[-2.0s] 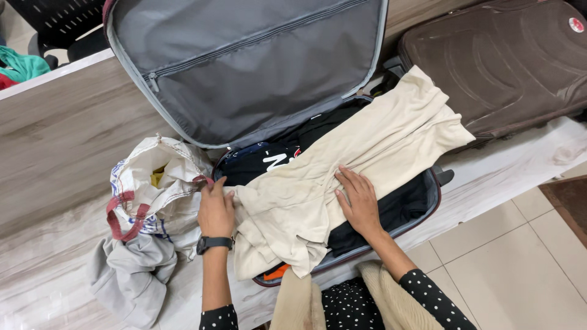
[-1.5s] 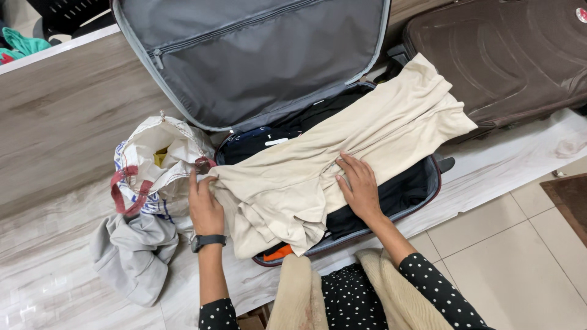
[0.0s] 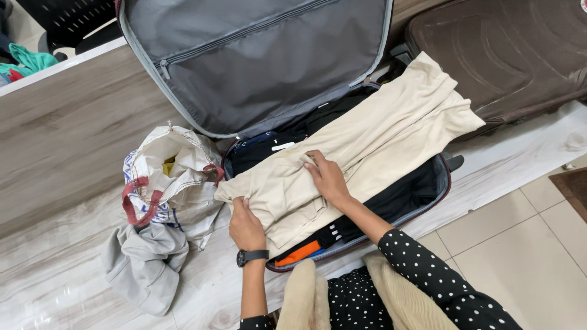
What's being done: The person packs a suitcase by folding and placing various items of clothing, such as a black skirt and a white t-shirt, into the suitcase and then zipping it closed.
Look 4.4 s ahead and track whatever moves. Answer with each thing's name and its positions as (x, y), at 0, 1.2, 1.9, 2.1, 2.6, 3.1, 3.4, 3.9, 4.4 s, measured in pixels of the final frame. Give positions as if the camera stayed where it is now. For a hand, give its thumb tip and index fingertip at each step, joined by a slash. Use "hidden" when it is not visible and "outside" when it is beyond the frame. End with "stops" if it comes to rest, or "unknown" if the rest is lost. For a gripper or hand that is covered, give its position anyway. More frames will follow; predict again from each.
cream t-shirt: (344, 156) (342, 151) (351, 140) (348, 140) (306, 173) (304, 173) (300, 175) (298, 175) (305, 173)
left hand: (247, 198)/(244, 197) (387, 157)/(372, 124) (388, 153)/(376, 125) (387, 152)/(374, 124) (326, 128)/(338, 123) (330, 158)/(325, 145) (314, 143)/(314, 150) (336, 135)/(313, 120) (343, 141)/(319, 126)
right hand: (305, 162)/(308, 153) (423, 137)/(423, 129) (428, 85)/(453, 74) (426, 82)/(436, 73) (342, 172)/(342, 158) (359, 185)/(366, 169) (360, 174)/(359, 165) (391, 140)/(375, 138) (385, 159)/(400, 152)

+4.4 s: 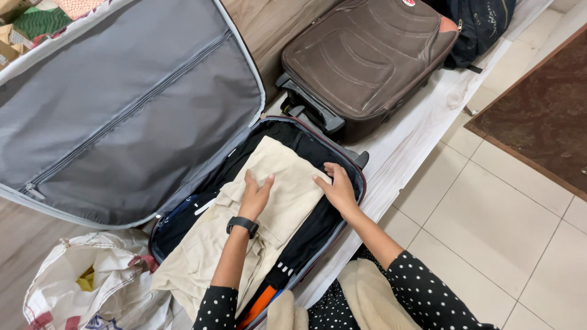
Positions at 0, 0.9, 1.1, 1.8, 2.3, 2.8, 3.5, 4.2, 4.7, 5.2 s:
cream t-shirt: (248, 220) (304, 179) (337, 144) (291, 180) (279, 196) (279, 193) (277, 194) (264, 227) (252, 255) (243, 256)
left hand: (271, 175)/(246, 168) (299, 105)/(308, 105) (335, 71)/(341, 68) (233, 177)/(240, 171) (285, 183)/(266, 165) (285, 186)/(269, 168) (274, 196)/(238, 193) (244, 232)/(261, 216) (236, 280)/(211, 275) (251, 305)/(211, 264)
right hand: (313, 177)/(325, 164) (354, 143)/(346, 134) (392, 119)/(387, 109) (282, 234)/(275, 215) (289, 192)/(286, 164) (293, 194)/(291, 171) (305, 184)/(313, 175) (271, 206)/(259, 209) (288, 249)/(284, 219) (309, 271)/(264, 237)

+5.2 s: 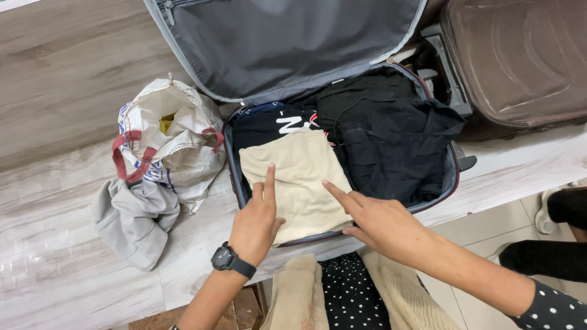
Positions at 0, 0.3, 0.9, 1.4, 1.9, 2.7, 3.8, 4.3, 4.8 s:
cream t-shirt: (295, 183) (292, 184) (281, 181) stops
light grey shorts: (136, 220) (136, 220) (136, 220) (136, 220) (136, 220) (136, 220) (136, 220) (128, 219) (142, 237)
plain black skirt: (399, 151) (399, 151) (399, 151) (370, 166) (373, 151) stops
left hand: (278, 227)/(266, 172) (271, 206)/(277, 165) (342, 157)/(343, 138) (314, 141)/(302, 117) (378, 180)/(367, 126) (352, 185)/(353, 158) (209, 182)/(181, 174) (169, 200)/(160, 195) (172, 226)/(163, 227)
right hand: (350, 235)/(330, 179) (322, 204)/(311, 168) (394, 177)/(401, 162) (399, 188)/(410, 176) (374, 146)/(389, 116) (383, 160)/(396, 138) (232, 175)/(220, 165) stops

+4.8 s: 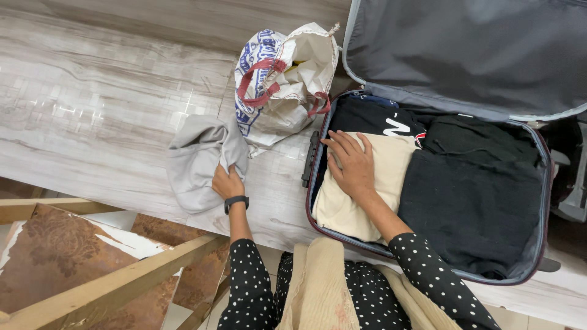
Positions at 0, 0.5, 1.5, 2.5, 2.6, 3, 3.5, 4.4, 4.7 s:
light grey shorts: (204, 160) (253, 176) (393, 165) outside outside outside outside outside outside
left hand: (231, 165)/(223, 161) (223, 189)/(222, 186) (404, 203)/(409, 182) outside outside outside outside outside outside
right hand: (330, 155)/(324, 140) (331, 157)/(326, 141) (384, 177)/(375, 172) outside outside outside outside outside outside

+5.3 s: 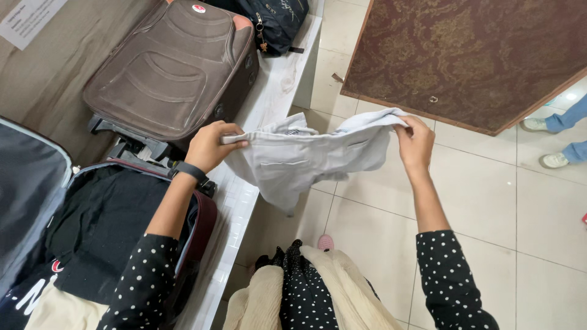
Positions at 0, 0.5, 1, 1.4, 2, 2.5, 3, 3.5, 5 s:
light grey shorts: (312, 156) (303, 145) (312, 155) (310, 155) (302, 160) (325, 159) (324, 196) (322, 187) (363, 156)
left hand: (246, 145)/(241, 137) (232, 134)/(226, 129) (226, 141)/(226, 131) (235, 149)/(234, 139) (227, 150)/(218, 139) (245, 153)/(240, 148) (321, 160)/(322, 146) (305, 157)/(304, 143) (342, 152)/(342, 132)
right hand: (401, 120)/(401, 113) (397, 116)/(397, 106) (398, 108)/(402, 102) (397, 125)/(404, 122) (394, 137)/(398, 135) (431, 120)/(445, 114) (343, 137)/(343, 126) (307, 138)/(314, 84) (370, 133)/(371, 124)

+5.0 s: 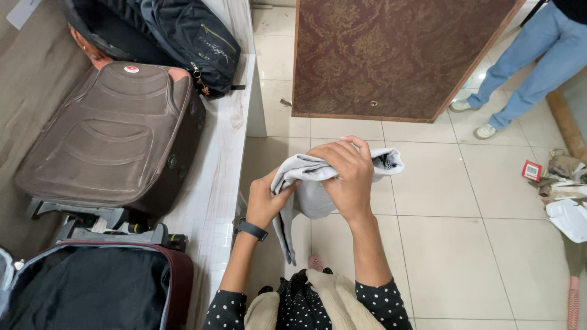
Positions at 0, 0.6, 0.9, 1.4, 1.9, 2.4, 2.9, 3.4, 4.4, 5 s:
light grey shorts: (314, 183) (323, 179) (314, 172) (306, 171) (271, 167) (274, 221) outside outside outside outside
left hand: (296, 183)/(292, 166) (302, 186)/(293, 164) (276, 186)/(277, 171) (258, 176)/(258, 178) (234, 140)/(246, 145) (244, 232)/(250, 196) outside outside outside outside
right hand: (311, 163)/(310, 156) (325, 153)/(327, 149) (322, 134)/(324, 132) (350, 136)/(363, 127) (326, 194)/(326, 179) (268, 218)/(247, 191) outside outside outside outside

